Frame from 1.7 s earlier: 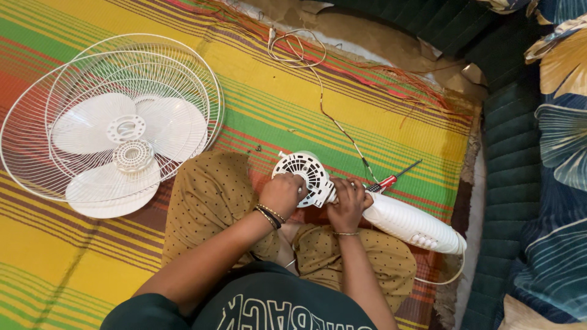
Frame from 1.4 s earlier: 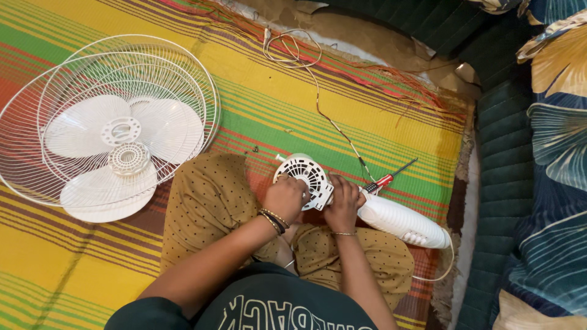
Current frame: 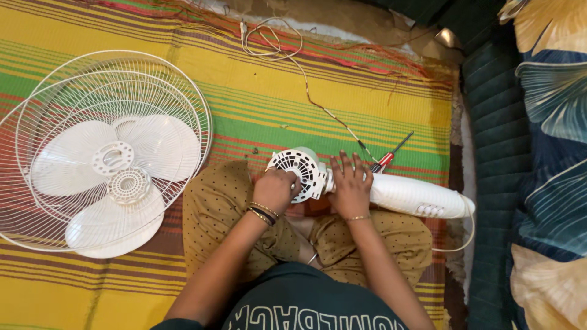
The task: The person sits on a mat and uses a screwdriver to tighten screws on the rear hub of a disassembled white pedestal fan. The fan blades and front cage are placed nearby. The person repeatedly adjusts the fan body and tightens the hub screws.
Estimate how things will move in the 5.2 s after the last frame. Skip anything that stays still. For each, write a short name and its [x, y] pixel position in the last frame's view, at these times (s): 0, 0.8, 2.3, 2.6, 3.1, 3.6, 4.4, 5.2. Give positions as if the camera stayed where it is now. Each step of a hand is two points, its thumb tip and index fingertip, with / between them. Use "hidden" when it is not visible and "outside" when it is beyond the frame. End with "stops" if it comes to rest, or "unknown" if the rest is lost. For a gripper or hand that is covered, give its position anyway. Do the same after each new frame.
white fan body with motor and cord: [378, 189] [377, 198] [380, 217] [380, 214] [385, 210] [397, 208] outside [507, 267]
left hand: [299, 179]/[289, 184] [302, 203]/[293, 156] [302, 198]/[291, 155] [302, 199]/[290, 157] [307, 200]/[290, 157] [302, 162]/[286, 148] [237, 212]/[242, 206] [283, 198]/[292, 212]
right hand: [334, 194]/[334, 161] [328, 193]/[325, 171] [325, 205]/[326, 180] [328, 203]/[325, 179] [330, 199]/[325, 176] [330, 200]/[322, 175] [319, 255]/[301, 236] [361, 217]/[347, 197]

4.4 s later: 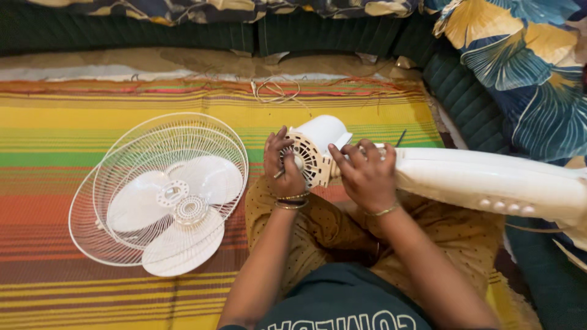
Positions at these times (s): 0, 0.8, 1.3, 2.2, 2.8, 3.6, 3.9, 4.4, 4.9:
white fan body with motor and cord: [422, 171] [443, 123] [388, 168] [376, 165] [374, 163] [372, 161] [369, 161] [370, 156] [366, 154]
left hand: [288, 152]/[291, 143] [313, 141]/[321, 147] [319, 170]/[331, 154] [320, 182]/[305, 152] [319, 175]/[310, 153] [318, 180]/[311, 153] [320, 177]/[311, 153] [320, 176]/[309, 152] [324, 172]/[309, 149]
right hand: [345, 165]/[331, 145] [362, 140]/[349, 126] [347, 182]/[341, 164] [340, 178]/[339, 160] [339, 178]/[338, 160] [341, 175]/[335, 158] [340, 175]/[331, 160] [342, 171]/[326, 148] [342, 170]/[328, 153]

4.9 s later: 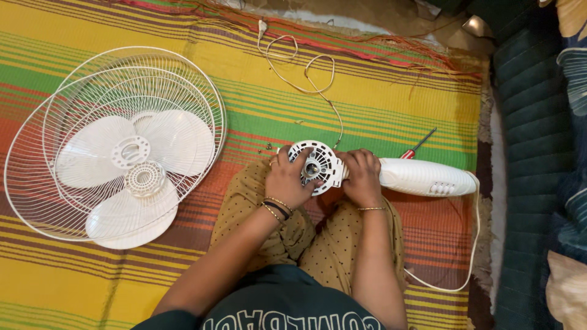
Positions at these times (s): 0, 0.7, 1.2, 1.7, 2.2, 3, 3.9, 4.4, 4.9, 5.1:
white fan body with motor and cord: [387, 173] [389, 175] [388, 176] [398, 180] [398, 178] [398, 178] [395, 174] [391, 179] [389, 180] [384, 176]
left hand: [319, 184]/[309, 147] [313, 176]/[306, 144] [313, 176]/[305, 144] [315, 170]/[317, 154] [307, 172]/[309, 162] [313, 168]/[304, 164] [318, 164]/[311, 169] [318, 158]/[309, 164] [312, 149]/[302, 155] [310, 151]/[303, 155]
right hand: [350, 178]/[338, 153] [345, 178]/[338, 150] [345, 178]/[338, 152] [350, 177]/[355, 151] [352, 176]/[354, 148] [351, 176]/[354, 147] [351, 174]/[354, 141] [344, 182]/[343, 145] [317, 181]/[336, 146] [317, 181]/[334, 146]

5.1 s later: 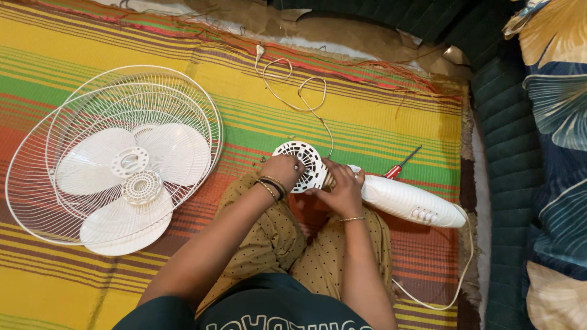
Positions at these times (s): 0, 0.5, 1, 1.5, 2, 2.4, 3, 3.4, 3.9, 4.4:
white fan body with motor and cord: [370, 189] [373, 192] [368, 187] [366, 187] [374, 188] [381, 193] stops
left hand: [301, 165]/[294, 169] [302, 160]/[295, 168] [308, 159]/[299, 163] [300, 161]/[293, 168] [308, 159]/[299, 164] [311, 158]/[303, 159] [309, 156]/[302, 158] [312, 151]/[304, 152] [305, 156]/[298, 158] [295, 159]/[291, 165]
right hand: [307, 193]/[323, 160] [309, 190]/[328, 159] [261, 190]/[261, 183] [258, 169]/[259, 168] [275, 216]/[277, 212] [314, 172]/[316, 169] [317, 172]/[317, 171] [313, 177]/[313, 174] [314, 169]/[315, 165] [308, 169]/[309, 160]

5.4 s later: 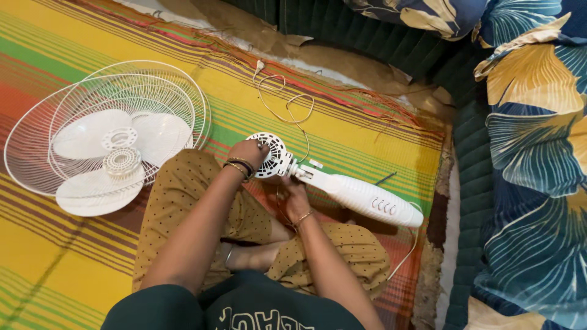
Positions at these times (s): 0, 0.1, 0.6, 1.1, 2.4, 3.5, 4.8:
white fan body with motor and cord: [332, 185] [331, 184] [327, 171] [327, 153] [320, 149] [320, 145] [319, 140]
left hand: [265, 147]/[258, 155] [264, 146]/[258, 154] [265, 151]/[257, 159] [263, 161]/[253, 170] [266, 168]/[256, 171] [265, 179]/[258, 177] [266, 199]/[262, 188]
right hand: [285, 178]/[284, 172] [296, 173]/[289, 168] [291, 167]/[289, 162] [282, 168]/[290, 155] [282, 165]/[288, 154] [291, 166]/[290, 159] [298, 157]/[281, 154]

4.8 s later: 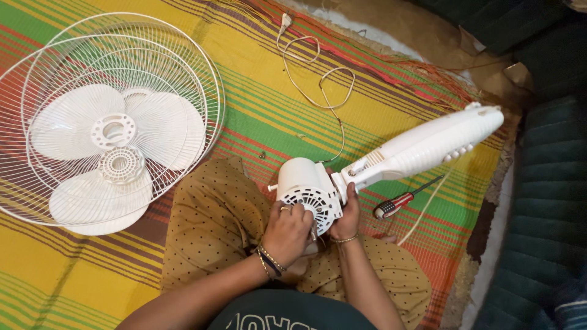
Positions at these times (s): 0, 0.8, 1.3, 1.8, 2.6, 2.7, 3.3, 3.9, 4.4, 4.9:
white fan body with motor and cord: [382, 163] [381, 164] [383, 161] [379, 161] [381, 168] [381, 169] [361, 162] stops
left hand: [310, 233]/[306, 220] [308, 233]/[287, 188] [307, 236]/[292, 182] [311, 235]/[296, 179] [298, 209]/[307, 199] [302, 208]/[305, 198] [304, 194]/[303, 185] [297, 196]/[300, 185] [303, 225]/[297, 166] [300, 218]/[297, 169]
right hand: [352, 183]/[328, 171] [346, 182]/[330, 171] [343, 186]/[324, 172] [347, 182]/[327, 170] [356, 179]/[336, 166] [355, 180]/[338, 165] [319, 193]/[326, 168] [301, 202]/[323, 168] [300, 207]/[328, 170] [305, 203]/[319, 170]

